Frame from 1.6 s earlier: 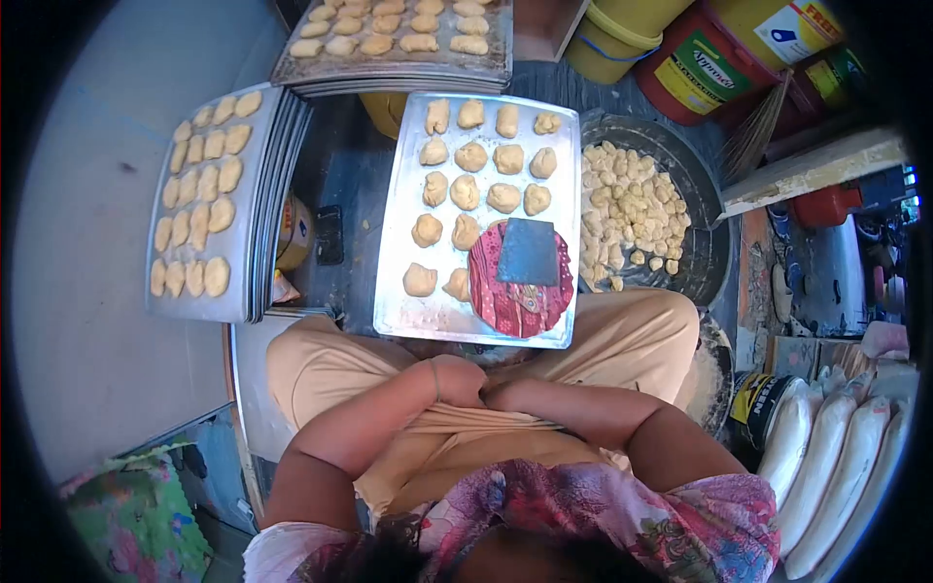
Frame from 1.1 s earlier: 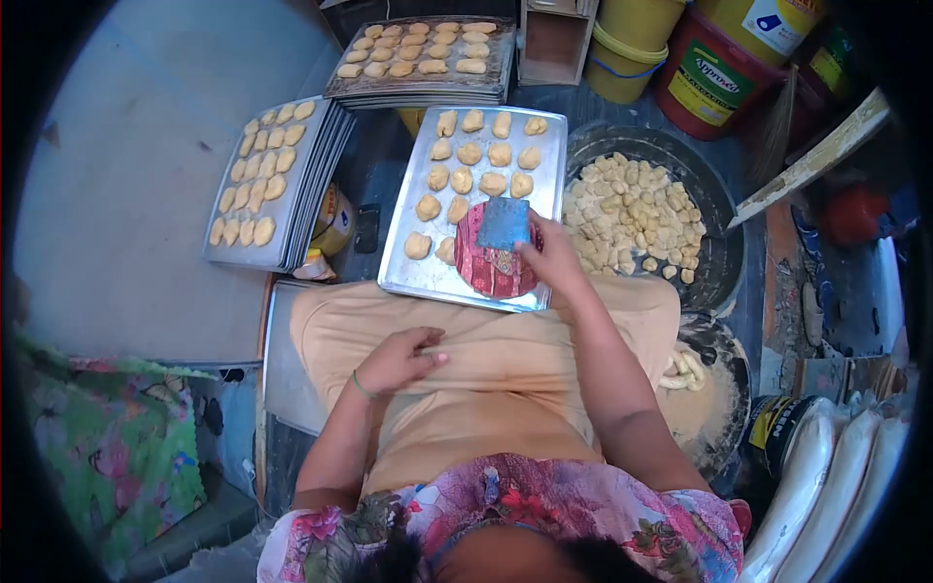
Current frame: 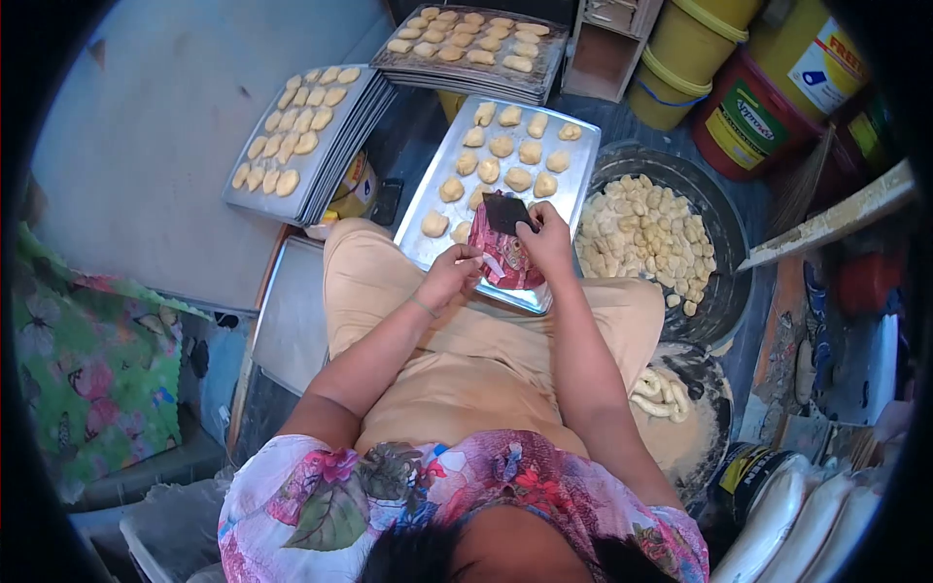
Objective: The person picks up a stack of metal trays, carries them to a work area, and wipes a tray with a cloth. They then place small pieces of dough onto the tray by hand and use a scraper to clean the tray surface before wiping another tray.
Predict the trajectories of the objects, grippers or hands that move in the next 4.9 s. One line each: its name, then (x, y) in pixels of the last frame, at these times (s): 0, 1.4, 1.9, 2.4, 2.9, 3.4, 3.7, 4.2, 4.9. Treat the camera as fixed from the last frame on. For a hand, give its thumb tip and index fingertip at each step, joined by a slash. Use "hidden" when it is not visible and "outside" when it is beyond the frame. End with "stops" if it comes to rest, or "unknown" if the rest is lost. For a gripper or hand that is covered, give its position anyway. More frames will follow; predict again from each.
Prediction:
dark square metal dough scraper: (509, 214) (371, 300) (370, 320) (367, 320) (361, 324) (361, 326) (359, 347) (367, 363) (367, 363)
round pink patterned cloth: (504, 248) (590, 333) stops
empty dented metal baking tray: (294, 321) (312, 312) (319, 312) (313, 312) (296, 315) (250, 322) (229, 328) (161, 306) (515, 104)
left hand: (482, 260)/(481, 254) (303, 381)/(308, 388) (312, 385)/(318, 388) (303, 387)/(312, 386) (283, 375)/(291, 373) (212, 351)/(215, 352) (173, 379)/(177, 379) (103, 443)/(97, 427) (180, 140)/(220, 119)
right hand: (521, 224)/(535, 220) (357, 292)/(360, 286) (358, 313)/(361, 305) (357, 315)/(359, 308) (357, 321)/(358, 300) (371, 338)/(368, 290) (379, 353)/(366, 321) (379, 331)/(373, 286) (686, 229)/(692, 232)

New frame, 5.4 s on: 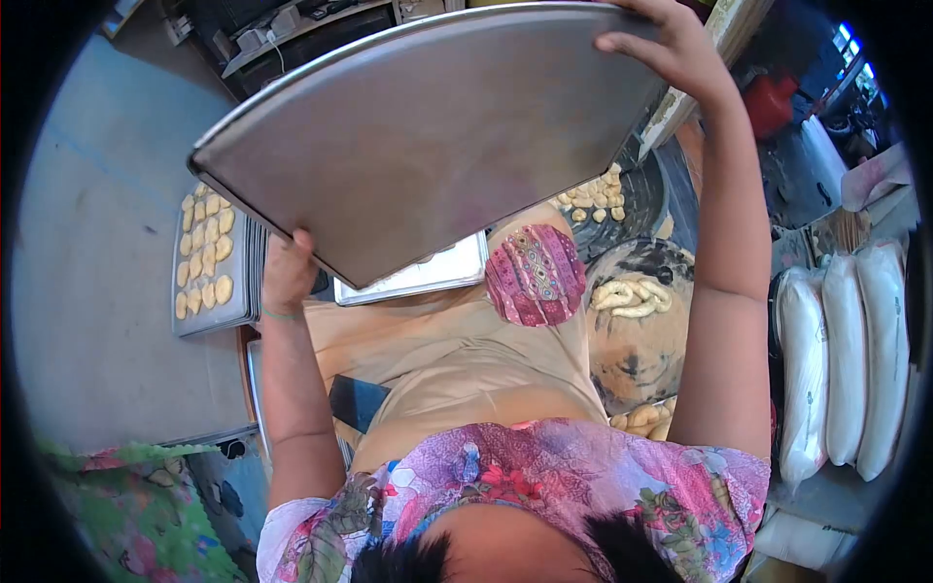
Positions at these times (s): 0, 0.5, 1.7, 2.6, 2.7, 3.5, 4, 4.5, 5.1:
round pink patterned cloth: (535, 275) (523, 277) (507, 220) (583, 173) (591, 234) (576, 204) (591, 159) (574, 139) (549, 111)
empty dented metal baking tray: (430, 138) (404, 172) (437, 185) (440, 189) (435, 188) (429, 200) (450, 191) (521, 207) (390, 190)
left hand: (292, 232)/(311, 193) (279, 225)/(310, 204) (329, 223)/(351, 203) (364, 276)/(349, 244) (358, 267)/(345, 239) (354, 228)/(355, 207) (390, 256)/(392, 225) (560, 340)/(604, 303) (309, 272)/(331, 256)
right hand: (608, 45)/(612, 12) (525, 287)/(531, 251) (500, 214)/(497, 197) (584, 167)/(587, 155) (595, 212)/(598, 201) (559, 197)/(564, 188) (585, 149)/(591, 136) (671, 123)/(635, 105) (515, 127)/(503, 118)

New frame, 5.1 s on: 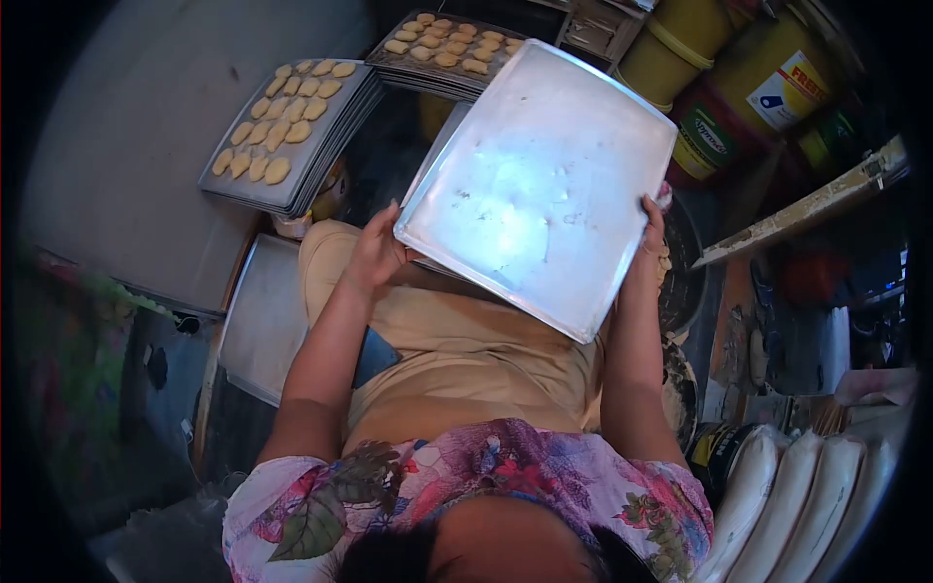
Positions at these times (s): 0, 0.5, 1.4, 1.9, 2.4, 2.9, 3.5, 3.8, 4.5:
dark square metal dough scraper: (375, 357) (375, 357) (375, 357) (362, 344) (457, 240) (479, 233) (440, 215) (428, 254) (468, 143)
round pink patterned cloth: (663, 195) (593, 192) (646, 250) (592, 328) (613, 318) (613, 318) (613, 318) (613, 318) hidden
empty dented metal baking tray: (539, 187) (493, 190) (480, 183) (480, 183) (480, 183) (471, 186) (465, 176) stops
left hand: (397, 208)/(422, 204) (404, 220)/(409, 234) (367, 217)/(362, 208) (354, 351)/(353, 328) (431, 227)/(429, 220) (408, 175)/(406, 177) (410, 196)/(409, 195) stops
right hand: (644, 196)/(633, 180) (571, 191)/(579, 186) (643, 223)/(645, 203) (602, 315)/(612, 283) (516, 278)/(488, 238) (493, 248)/(478, 217) (433, 234)/(427, 201) (421, 262)/(417, 225) (467, 150)/(465, 131)

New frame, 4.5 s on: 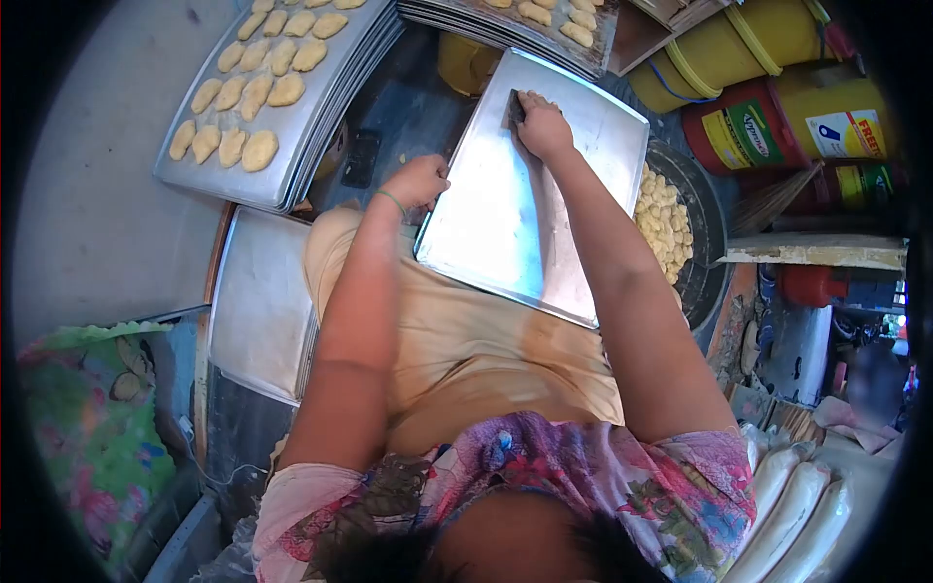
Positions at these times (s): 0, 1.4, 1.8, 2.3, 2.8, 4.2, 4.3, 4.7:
dark square metal dough scraper: (518, 111) (503, 373) stops
round pink patterned cloth: hidden hidden hidden hidden hidden (606, 185) (623, 151) (459, 92)
empty dented metal baking tray: (536, 185) (565, 204) (553, 195) (547, 186) (566, 192) (553, 184) (551, 183) (555, 170)
left hand: (447, 184)/(444, 182) (435, 196)/(431, 189) (420, 201)/(413, 198) (437, 183)/(432, 179) (453, 195)/(442, 176) (449, 185)/(433, 179) stops
right hand: (523, 125)/(521, 98) (638, 242)/(643, 237) (531, 281)/(534, 282) (510, 258)/(516, 261) (534, 262)/(534, 263) (582, 192)/(592, 168) (598, 154)/(614, 138) (423, 96)/(435, 89)

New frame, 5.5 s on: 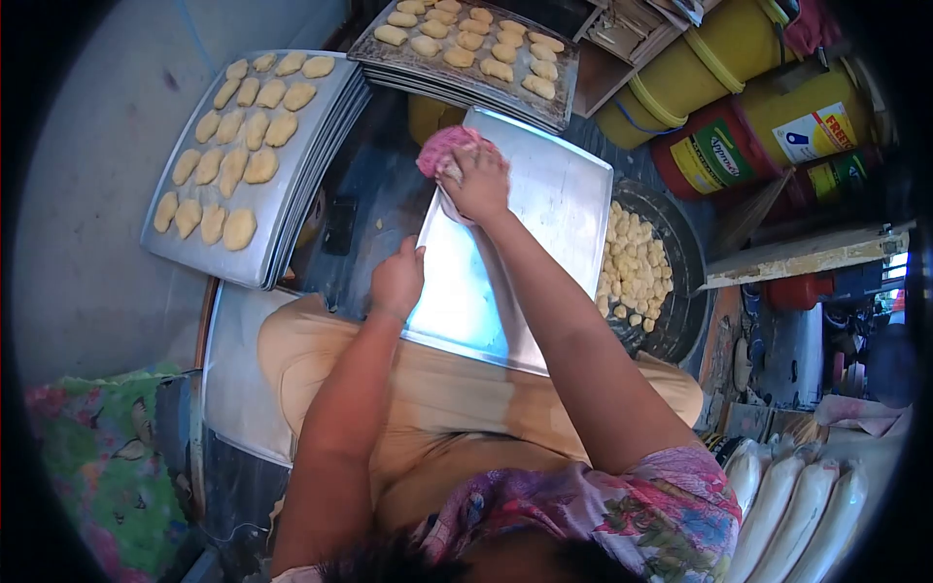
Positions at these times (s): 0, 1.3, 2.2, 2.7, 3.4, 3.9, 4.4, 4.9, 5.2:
dark square metal dough scraper: (492, 431) (492, 431) (492, 431) (509, 427) (528, 378) (518, 375) (520, 382) (522, 379) (519, 374)
round pink patterned cloth: (456, 160) (547, 329) (329, 282) (336, 404) (343, 392) stops
left hand: (422, 250)/(413, 243) (417, 247)/(414, 240) (331, 343)/(319, 299) (335, 443)/(322, 395) (277, 169)/(259, 160) (226, 178)/(227, 167) (270, 169)/(253, 159) (278, 156)/(261, 143) (275, 143)/(272, 132)
right hand: (444, 179)/(466, 147) (559, 367)/(554, 341) (537, 472)/(529, 438) (522, 450)/(512, 437) (553, 385)/(529, 372) (542, 372)/(518, 362) (547, 376)/(520, 367) (547, 370)/(521, 363) (539, 363)/(515, 357)

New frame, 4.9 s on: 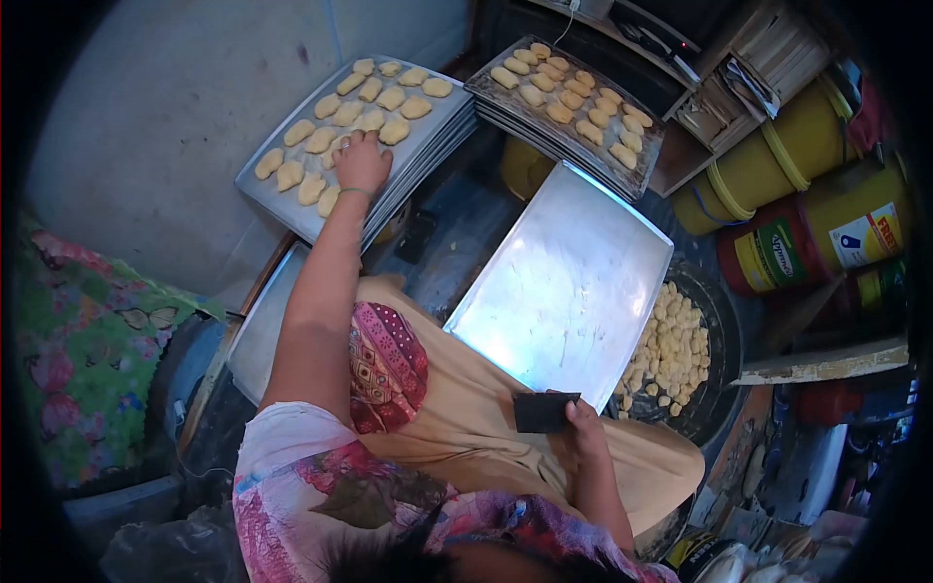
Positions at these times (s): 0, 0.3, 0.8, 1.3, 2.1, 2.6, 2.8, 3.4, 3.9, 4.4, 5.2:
dark square metal dough scraper: (544, 412) (540, 406) (535, 409) (538, 400) (405, 300) (329, 200) stops
round pink patterned cloth: (383, 367) (383, 367) (383, 367) (383, 367) (383, 367) (383, 367) (392, 364) (285, 186) stops
left hand: (387, 153)/(376, 136) (387, 141)/(386, 131) (381, 166)/(375, 149) (469, 382)/(478, 352) (367, 318)/(372, 320) (314, 224)/(301, 216) (378, 347)/(371, 301) (306, 244)/(296, 221) (494, 329)/(489, 291) (659, 268)/(655, 238) (671, 274)/(666, 248)
right hand: (569, 402)/(548, 392) (564, 396)/(544, 387) (561, 400)/(540, 389) (571, 392)/(544, 376) (556, 418)/(534, 395) (559, 418)/(542, 401) (559, 416)/(543, 399) (624, 430)/(626, 408) (716, 471)/(718, 458) (642, 395)/(638, 400) (772, 336)/(785, 332)

